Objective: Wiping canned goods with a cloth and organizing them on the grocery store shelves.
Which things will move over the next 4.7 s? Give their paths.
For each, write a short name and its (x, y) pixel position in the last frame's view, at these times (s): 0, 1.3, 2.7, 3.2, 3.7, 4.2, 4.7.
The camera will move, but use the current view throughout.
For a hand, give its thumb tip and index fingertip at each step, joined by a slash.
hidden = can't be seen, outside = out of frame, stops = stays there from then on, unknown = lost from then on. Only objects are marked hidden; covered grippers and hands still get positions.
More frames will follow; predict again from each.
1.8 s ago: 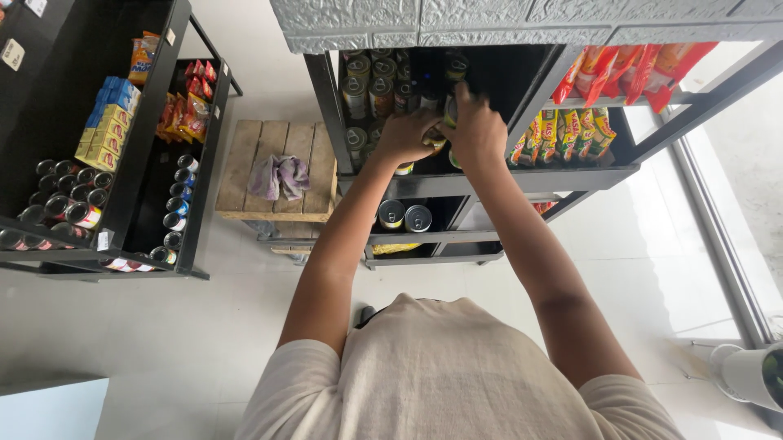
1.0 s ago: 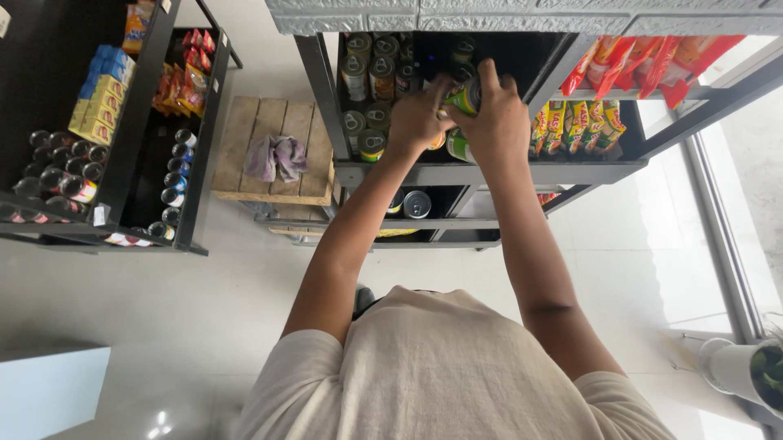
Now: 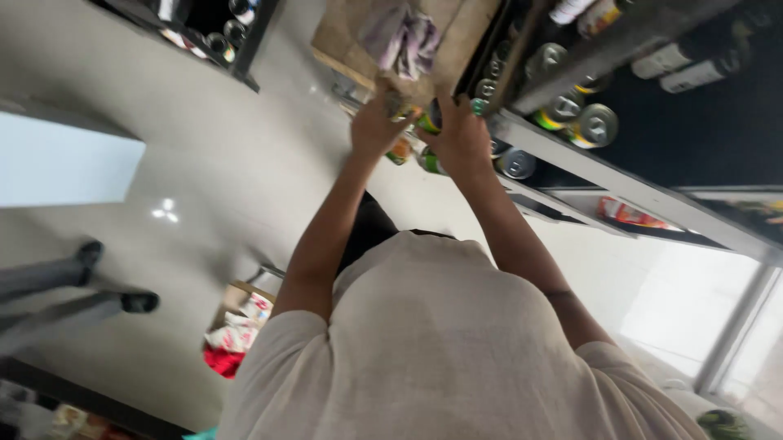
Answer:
green can with orange picture: (401, 111) (430, 2) (420, 20) stops
green can with bluish lid: (432, 117) (452, 18) (445, 36) stops
green and orange juice can: (399, 149) hidden (400, 51) stops
green and yellow juice can: (432, 160) hidden (426, 65) stops
green can with gold lid: hidden hidden (616, 117) hidden hidden hidden (649, 106)
left hand: (413, 121)/(392, 84) (437, 8)/outside (540, 164)/(543, 149) (573, 141)/(599, 75) (573, 112)/(572, 53) (580, 88)/(600, 40) (599, 115)/(645, 62)
right hand: (422, 133)/(441, 87) (446, 5)/(453, 0) (560, 139)/(568, 131) (586, 152)/(614, 68) (560, 130)/(594, 36) (605, 108)/(621, 47) (637, 130)/(674, 76)

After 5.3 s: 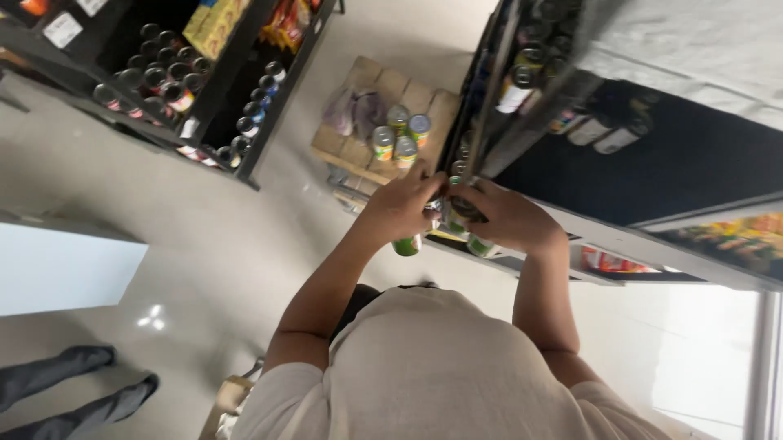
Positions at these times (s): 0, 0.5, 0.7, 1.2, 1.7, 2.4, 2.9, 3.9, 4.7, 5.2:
purple cloth: (355, 112) (355, 112) (355, 112) (355, 112) (355, 112) (355, 112) (357, 113) (355, 171) (279, 374) outside
green can with gold lid: (461, 208) (336, 130) (367, 94) (407, 52) hidden hidden (405, 87) (405, 87) (405, 87) hidden
green can with silver lid: (482, 243) (344, 159) (364, 124) (395, 64) (391, 73) (387, 85) (384, 86) (384, 86) (384, 86) hidden
juice can with silver lid: (432, 210) (301, 131) (325, 96) (366, 74) (396, 58) (403, 64) (408, 69) (408, 69) (408, 69) hidden
green can with yellow rim: (406, 243) (299, 171) hidden hidden hidden hidden (378, 50) (333, 88) (308, 328) outside
left hand: (433, 214)/(444, 179) (309, 144)/(310, 122) (325, 112)/(332, 87) (375, 64)/(383, 40) (384, 64)/(407, 46) (395, 83)/(406, 82) (388, 61)/(407, 45) (342, 80)/(354, 103) (323, 348)/(317, 352) outside
right hand: (467, 225)/(451, 186) (339, 148)/(334, 109) (369, 112)/(369, 75) (403, 52)/(413, 39) (395, 72)/(419, 63) (380, 82)/(405, 78) (344, 69)/(358, 68) (343, 138)/(371, 131) (257, 383)/(278, 408) outside

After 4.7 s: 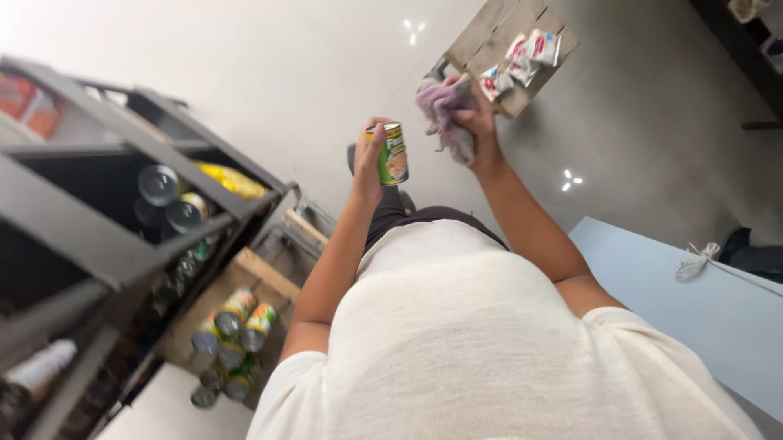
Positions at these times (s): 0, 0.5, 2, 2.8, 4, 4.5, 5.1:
purple cloth: (445, 112) outside outside hidden hidden hidden outside
green can with yellow rim: (391, 154) outside outside hidden hidden hidden hidden
left hand: (379, 126)/(391, 123) outside unknown
right hand: (458, 115)/(447, 78) outside unknown

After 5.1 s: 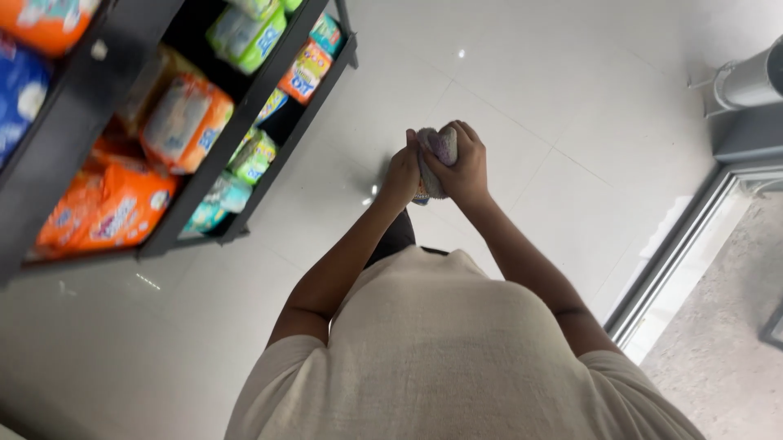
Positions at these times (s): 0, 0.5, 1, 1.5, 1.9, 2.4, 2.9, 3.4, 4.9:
purple cloth: (436, 155) outside outside outside outside outside outside outside outside
green can with yellow rim: (421, 189) (530, 14) outside outside outside outside outside outside outside
left hand: (411, 133)/(435, 167) outside/(545, 18) outside outside outside outside outside outside outside
right hand: (420, 148)/(438, 143) outside outside outside outside outside outside outside outside

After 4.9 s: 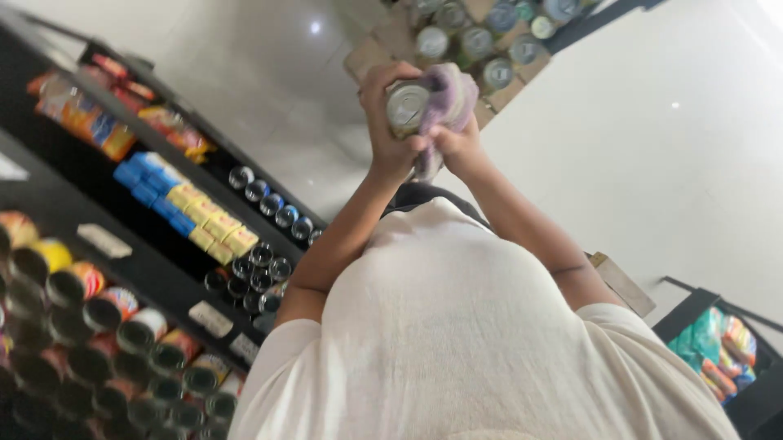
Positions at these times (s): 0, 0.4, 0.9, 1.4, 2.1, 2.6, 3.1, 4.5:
purple cloth: (447, 108) (555, 102) (574, 17) outside outside (561, 61) (552, 85) (509, 30)
green can with orange picture: (475, 45) (475, 45) (475, 45) (475, 45) (475, 45) (478, 42) (482, 40) (460, 92)
green can with yellow rim: (409, 108) (567, 33) outside outside outside stops
left hand: (427, 141)/(412, 77) (566, 48)/(569, 20) outside outside outside (483, 91)/(504, 50) (464, 52)/(501, 25) (491, 27)/(508, 20)
right hand: (433, 133)/(434, 97) (545, 112)/(562, 75) (562, 20)/outside outside outside (558, 53)/(596, 36) (557, 80)/(582, 67) (517, 18)/(505, 34)

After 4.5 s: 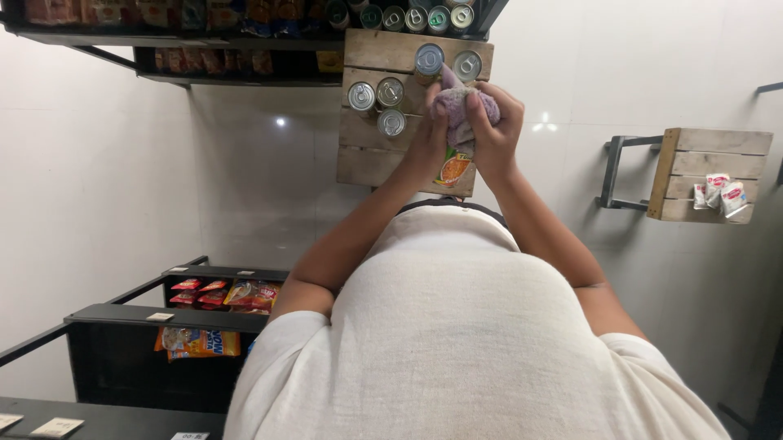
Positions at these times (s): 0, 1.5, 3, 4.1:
purple cloth: (462, 110) (535, 104) outside outside
green can with orange picture: (454, 161) (477, 128) outside outside
left hand: (442, 107)/(448, 81) (465, 88)/(481, 98) outside outside
right hand: (463, 102)/(460, 111) (532, 121)/(542, 87) outside outside

